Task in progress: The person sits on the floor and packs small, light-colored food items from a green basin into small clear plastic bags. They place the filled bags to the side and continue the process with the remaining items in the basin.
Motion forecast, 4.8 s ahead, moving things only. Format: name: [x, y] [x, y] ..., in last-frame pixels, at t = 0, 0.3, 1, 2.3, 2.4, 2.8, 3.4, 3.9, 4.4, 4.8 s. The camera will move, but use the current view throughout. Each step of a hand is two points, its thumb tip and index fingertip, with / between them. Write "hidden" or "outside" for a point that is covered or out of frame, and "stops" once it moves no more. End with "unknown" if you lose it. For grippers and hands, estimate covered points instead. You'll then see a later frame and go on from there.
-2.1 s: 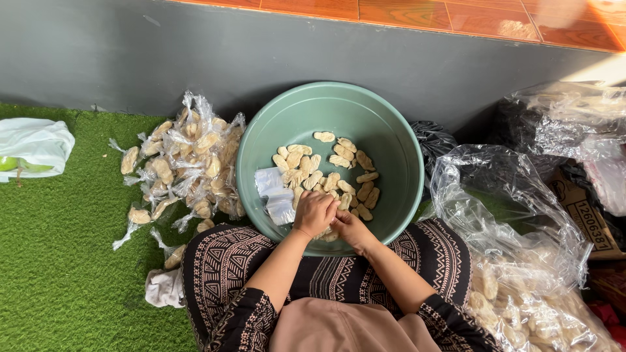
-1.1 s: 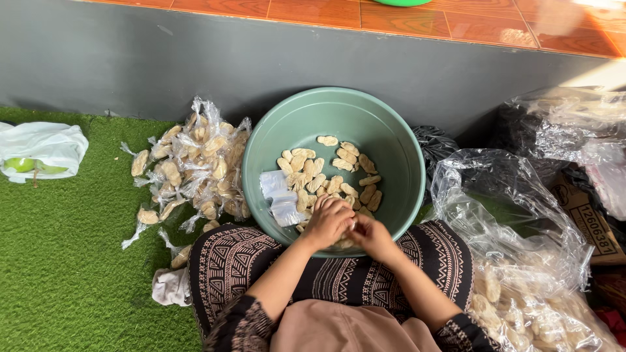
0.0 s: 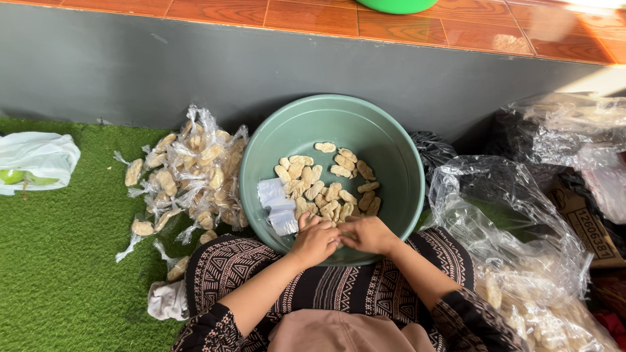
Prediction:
larger clear bag of crackers: [337, 235] [342, 234] [338, 229] [331, 202] [328, 206] [334, 212] [535, 214] hidden hidden hidden
small clear plastic bag: hidden hidden hidden hidden hidden hidden hidden hidden [290, 177] [312, 188]
left hand: [337, 240]/[335, 238] [332, 238]/[332, 235] [328, 224]/[328, 224] [309, 196]/[311, 190] [310, 196]/[311, 190] [325, 203]/[327, 196] [282, 204]/[283, 197] [274, 193]/[273, 197] [277, 166]/[273, 174] [286, 170]/[293, 168]
right hand: [341, 240]/[340, 233] [340, 229]/[338, 225] [356, 215]/[356, 211] [349, 199]/[344, 195] [349, 204]/[343, 192] [338, 210]/[340, 199] [533, 227]/[538, 226] [569, 323]/[577, 321] [532, 311]/[537, 307] [391, 217]/[395, 193]

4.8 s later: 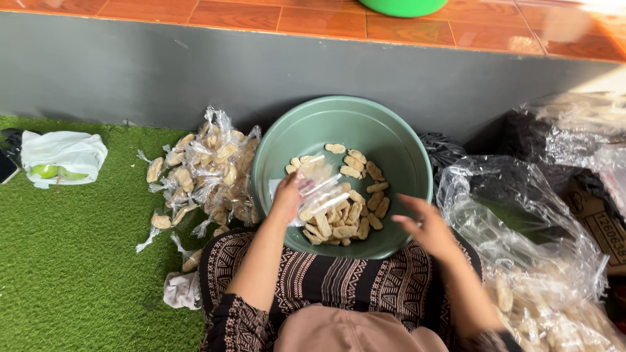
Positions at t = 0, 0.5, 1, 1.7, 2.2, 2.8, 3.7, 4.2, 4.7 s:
small clear plastic bag: [322, 192] [359, 192] [380, 181] [352, 196] [337, 209] [331, 199] [331, 195] [334, 214] [347, 222]
pale oblong cracker: hidden hidden hidden hidden hidden hidden [347, 192] [337, 229] [347, 232]
small clear plastic bag: hidden [285, 173] [292, 185] [306, 182] stops
left hand: [297, 174]/[303, 172] [280, 177]/[283, 178] [283, 178]/[268, 177] [339, 202]/[343, 203] [343, 207]/[337, 211] [327, 201]/[322, 190] [319, 194]/[326, 189] [332, 204]/[337, 204] [343, 217]/[346, 203]
right hand: [399, 222]/[404, 197] [370, 192]/[366, 193] [387, 182]/[387, 184] [378, 187]/[365, 186] [338, 217]/[339, 214] [340, 205]/[344, 198] [357, 191]/[358, 189] [335, 218]/[333, 210] [355, 221]/[357, 222]

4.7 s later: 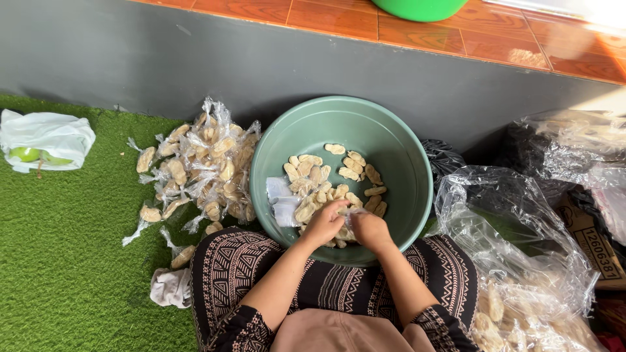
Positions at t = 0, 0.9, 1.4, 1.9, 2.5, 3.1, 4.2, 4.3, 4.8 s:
small clear plastic bag: [346, 223] [355, 231] [333, 207] [310, 184] [341, 226] [339, 228] [342, 225] [339, 221] [237, 131]
pale oblong cracker: [345, 233] [356, 234] [334, 206] [312, 178] [345, 232] [341, 233] hidden hidden [242, 128]
left hand: [344, 218]/[347, 204] [353, 237]/[349, 233] [342, 207]/[353, 218] [312, 195]/[308, 190] [338, 216]/[336, 210] [335, 212]/[334, 196] [340, 215]/[338, 215] [337, 214]/[335, 215] [239, 147]/[242, 145]
right hand: [354, 222]/[355, 223] [362, 202]/[353, 208] [352, 210]/[353, 209] [318, 228]/[317, 226] [341, 210]/[341, 212] [338, 216]/[333, 211] [340, 225]/[338, 213] [338, 222]/[339, 214] [332, 225]/[335, 198]

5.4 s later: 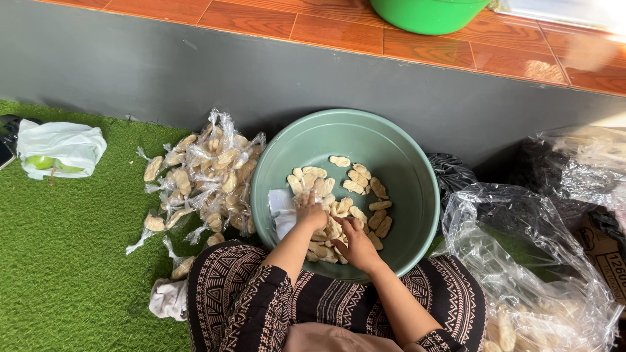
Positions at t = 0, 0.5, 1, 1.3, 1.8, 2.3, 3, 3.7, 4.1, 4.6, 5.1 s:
small clear plastic bag: [312, 192] [320, 188] [334, 221] [339, 222] [343, 215] [323, 216] [332, 221] [348, 220] [341, 230] [350, 207] [364, 229]
pale oblong cracker: hidden hidden hidden hidden hidden [341, 245] [339, 221] hidden hidden [352, 227] [356, 236]
left hand: [328, 211]/[322, 203] [322, 195]/[321, 193] [331, 212]/[331, 209] [336, 217]/[332, 212] [337, 217]/[337, 219] [317, 211]/[318, 200] [323, 212]/[330, 211] [345, 227]/[355, 226] [342, 244]/[342, 219] [345, 228]/[344, 233] [351, 244]/[341, 226]
right hand: [333, 243]/[335, 217] [336, 240]/[338, 217] [351, 219]/[348, 214] [349, 219]/[348, 219] [351, 222]/[357, 228] [340, 246]/[338, 237] [342, 224]/[350, 215] [344, 242]/[347, 237] [339, 230]/[340, 237] [364, 210]/[371, 197] [382, 206]/[379, 204]

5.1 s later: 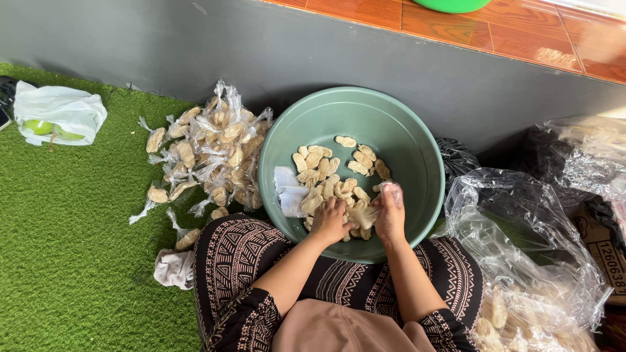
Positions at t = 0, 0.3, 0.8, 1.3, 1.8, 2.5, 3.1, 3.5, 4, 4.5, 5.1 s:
small clear plastic bag: [370, 210] [359, 205] [316, 179] [349, 222] [351, 218] [351, 211] [349, 209] [338, 208] [232, 109] hidden hidden
pale oblong cracker: [361, 217] [343, 200] [315, 172] [349, 227] [352, 230] hidden hidden hidden [238, 109] hidden hidden
small clear plastic bag: hidden hidden hidden hidden hidden hidden hidden hidden hidden [283, 181] [318, 165]
left hand: [354, 225]/[345, 207] [350, 204]/[359, 213] [317, 182]/[318, 179] [344, 211]/[347, 205] [356, 214]/[356, 198] [347, 211]/[344, 197] [348, 208]/[345, 207] [332, 194]/[331, 199] [239, 123]/[242, 120] [297, 188]/[299, 186] [308, 169]/[304, 172]
right hand: [388, 189]/[385, 186] [357, 202]/[353, 200] [324, 229]/[322, 224] [350, 207]/[351, 205] [353, 205]/[348, 205] [352, 208]/[353, 205] [347, 214]/[346, 199] [336, 218]/[341, 210] [333, 222]/[337, 198] [332, 224]/[332, 203] [336, 222]/[335, 206]

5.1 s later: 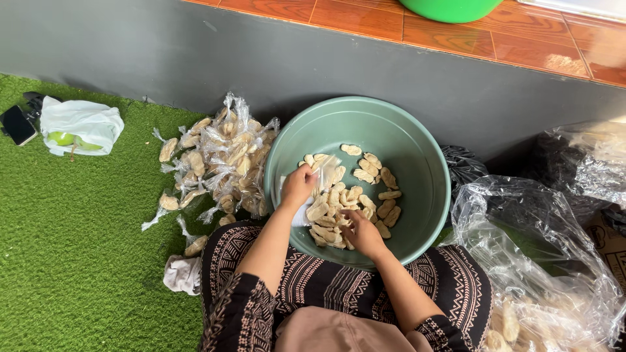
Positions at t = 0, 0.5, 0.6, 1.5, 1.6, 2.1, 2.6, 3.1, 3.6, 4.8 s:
small clear plastic bag: [324, 173] [354, 201] [348, 199] [386, 200] [398, 192] [380, 192] [356, 203] [351, 211] [339, 204] [339, 209]
spare clear plastic bags: hidden [333, 179] [332, 179] [328, 187] [316, 184] [299, 171] stops
pale oblong cracker: hidden hidden hidden hidden hidden [391, 193] [391, 193] [391, 193] [388, 192] [343, 203]
left hand: [314, 177]/[310, 180] [327, 189]/[332, 188] [325, 188]/[329, 188] [305, 183]/[310, 185] [296, 182]/[302, 182] [337, 202]/[337, 199] [353, 213]/[352, 216] [350, 212]/[343, 201] [339, 207]/[334, 193] [336, 201]/[343, 199]
right hand: [341, 229]/[341, 213] [357, 207]/[355, 210] [363, 206]/[359, 212] [400, 198]/[394, 200] [413, 195]/[409, 196] [376, 205]/[379, 204] [349, 222]/[359, 223] [361, 211]/[362, 205] [385, 194]/[389, 191] [346, 213]/[345, 205]

